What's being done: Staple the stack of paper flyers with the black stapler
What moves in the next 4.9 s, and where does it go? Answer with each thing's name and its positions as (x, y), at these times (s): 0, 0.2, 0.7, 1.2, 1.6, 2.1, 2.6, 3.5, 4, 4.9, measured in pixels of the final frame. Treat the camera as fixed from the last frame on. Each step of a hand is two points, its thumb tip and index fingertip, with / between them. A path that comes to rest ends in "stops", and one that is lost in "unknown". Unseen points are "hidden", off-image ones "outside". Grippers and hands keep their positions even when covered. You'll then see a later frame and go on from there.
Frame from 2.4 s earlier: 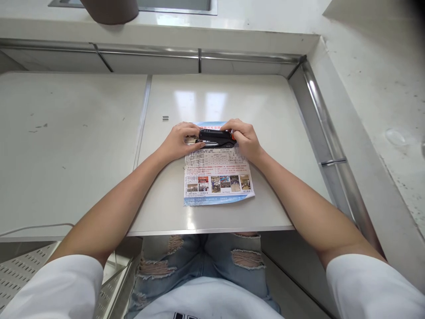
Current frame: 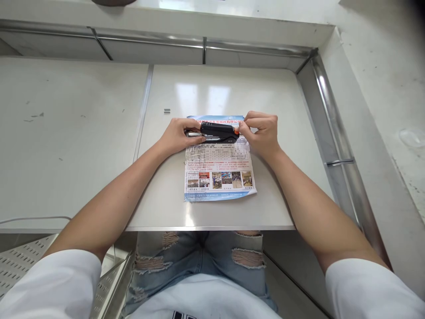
black stapler with orange button: (218, 132) (220, 132) (220, 133) (222, 124) (223, 124) (227, 119) (224, 124) (221, 131) stops
left hand: (208, 140)/(206, 133) (208, 140)/(205, 134) (211, 139)/(205, 132) (206, 123)/(208, 118) (199, 113)/(202, 119) (194, 105)/(195, 114) (192, 112)/(196, 120) (202, 120)/(199, 120) (209, 131)/(199, 127) (212, 140)/(196, 137)
right hand: (238, 120)/(238, 134) (235, 120)/(233, 128) (219, 141)/(218, 129) (226, 131)/(219, 123) (222, 135)/(216, 125) (234, 125)/(227, 115) (222, 131)/(226, 123) (219, 138)/(222, 128) (216, 140)/(218, 123) (212, 151)/(204, 143)

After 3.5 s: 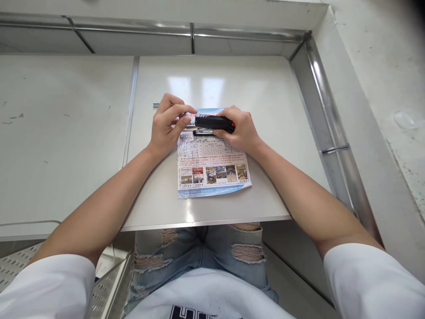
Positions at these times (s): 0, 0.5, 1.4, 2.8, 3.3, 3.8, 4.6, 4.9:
short strip of metal staples: hidden hidden hidden (252, 100) (253, 105) (256, 108) (255, 104) (255, 102)
left hand: (191, 114)/(190, 115) (200, 125)/(190, 121) (204, 135)/(187, 132) (183, 110)/(180, 114) (180, 110)/(170, 91) (175, 106)/(173, 100) (170, 100)/(164, 107) (173, 100)/(166, 104)
right hand: (212, 132)/(214, 122) (209, 135)/(209, 117) (204, 146)/(196, 138) (251, 95)/(248, 94) (253, 103)/(252, 104) (246, 105)/(244, 106) (232, 107)/(227, 104) (213, 127)/(209, 113)

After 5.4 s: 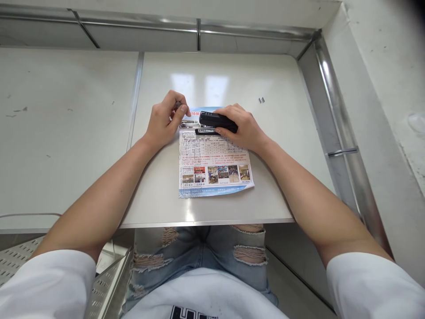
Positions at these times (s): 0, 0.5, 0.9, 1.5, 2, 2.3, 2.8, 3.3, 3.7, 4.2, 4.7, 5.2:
black stapler with orange button: (217, 123) (217, 124) (218, 123) (218, 124) (217, 123) (217, 123) (218, 123) (219, 124) (228, 118) (234, 115) (223, 127) (217, 131)
short strip of metal staples: (178, 105) (182, 108) (184, 109) (186, 110) (188, 111) (187, 118) hidden hidden hidden hidden hidden hidden
left hand: (189, 108)/(187, 108) (189, 108)/(193, 108) (189, 109)/(194, 106) (184, 112)/(193, 114) (194, 116)/(195, 105) (198, 122)/(198, 118) (199, 128)/(202, 127) (198, 129)/(200, 129) (200, 127)/(201, 125) (199, 124)/(198, 122) (204, 139)/(197, 126) (204, 139)/(196, 129)
right hand: (217, 130)/(210, 116) (217, 130)/(211, 116) (218, 131)/(210, 115) (218, 131)/(211, 115) (217, 132)/(211, 115) (217, 130)/(212, 117) (217, 130)/(212, 117) (218, 131)/(212, 116) (224, 126)/(222, 105) (230, 121)/(226, 106) (220, 134)/(217, 119) (214, 140)/(210, 124)

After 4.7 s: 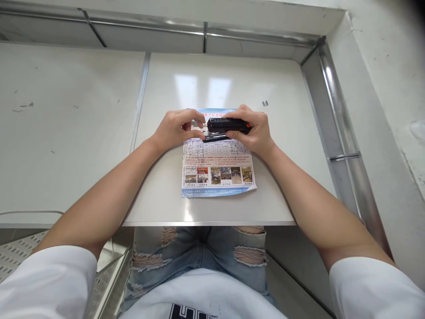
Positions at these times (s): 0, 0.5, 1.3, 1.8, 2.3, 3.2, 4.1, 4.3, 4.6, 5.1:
black stapler with orange button: (226, 128) (221, 132) (256, 101) (257, 106) (260, 108) (252, 112) (245, 113) (243, 114) stops
stack of printed paper flyers: (218, 153) (218, 153) (219, 153) (217, 153) (214, 154) (211, 158) (213, 165) stops
left hand: (208, 139)/(202, 126) (208, 139)/(200, 129) (200, 126)/(209, 123) (196, 124)/(203, 123) (190, 122)/(204, 119) (187, 117)/(201, 119) (192, 124)/(205, 123) stops
right hand: (224, 135)/(222, 120) (218, 141)/(215, 125) (255, 102)/(260, 89) (261, 105)/(259, 93) (257, 108)/(260, 104) (247, 114)/(244, 103) (242, 113)/(233, 102) (241, 114)/(231, 104) (240, 116)/(229, 104) (238, 116)/(229, 112)

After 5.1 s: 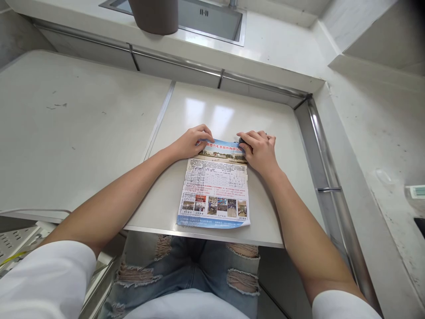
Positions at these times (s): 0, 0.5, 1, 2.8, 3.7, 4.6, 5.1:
black stapler with orange button: (245, 142) (258, 141) (252, 140) (267, 154) (267, 155) (256, 157) (234, 155)
stack of printed paper flyers: (216, 182) (215, 181) (215, 181) (258, 179) (258, 179) (242, 181) (218, 177)
short strip of metal staples: hidden hidden (265, 135) (265, 135) (265, 135) (253, 133) (227, 131)
left hand: (203, 142)/(215, 144) (204, 143)/(215, 144) (203, 143)/(213, 144) (201, 139)/(210, 140) (199, 134)/(207, 134) (198, 129)/(203, 129) (190, 117)/(189, 116)
right hand: (243, 142)/(236, 138) (240, 146)/(231, 141) (253, 144)/(248, 134) (290, 130)/(275, 141) (279, 133)/(282, 135) (253, 145)/(249, 135) (233, 141)/(225, 131)

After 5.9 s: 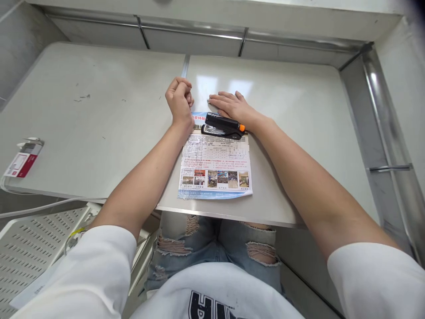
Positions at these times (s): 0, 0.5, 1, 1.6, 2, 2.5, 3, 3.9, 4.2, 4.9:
black stapler with orange button: (224, 127) (221, 128) (221, 127) (221, 127) (220, 127) (249, 126) (257, 122) stops
stack of printed paper flyers: (216, 155) (214, 157) (214, 157) (214, 157) (214, 157) (239, 155) (249, 152) stops
left hand: (196, 67)/(192, 93) (181, 78)/(185, 90) (224, 90)/(217, 105) (214, 79)/(201, 100) (197, 66)/(195, 94) (227, 97)/(224, 105) (232, 127)/(237, 119) (237, 131)/(232, 123) stops
right hand: (214, 113)/(205, 99) (212, 114)/(201, 103) (271, 103)/(276, 109) (279, 100)/(275, 106) (234, 135)/(229, 112) (257, 140)/(259, 130) (254, 132)/(255, 119) (272, 121)/(261, 120) stops

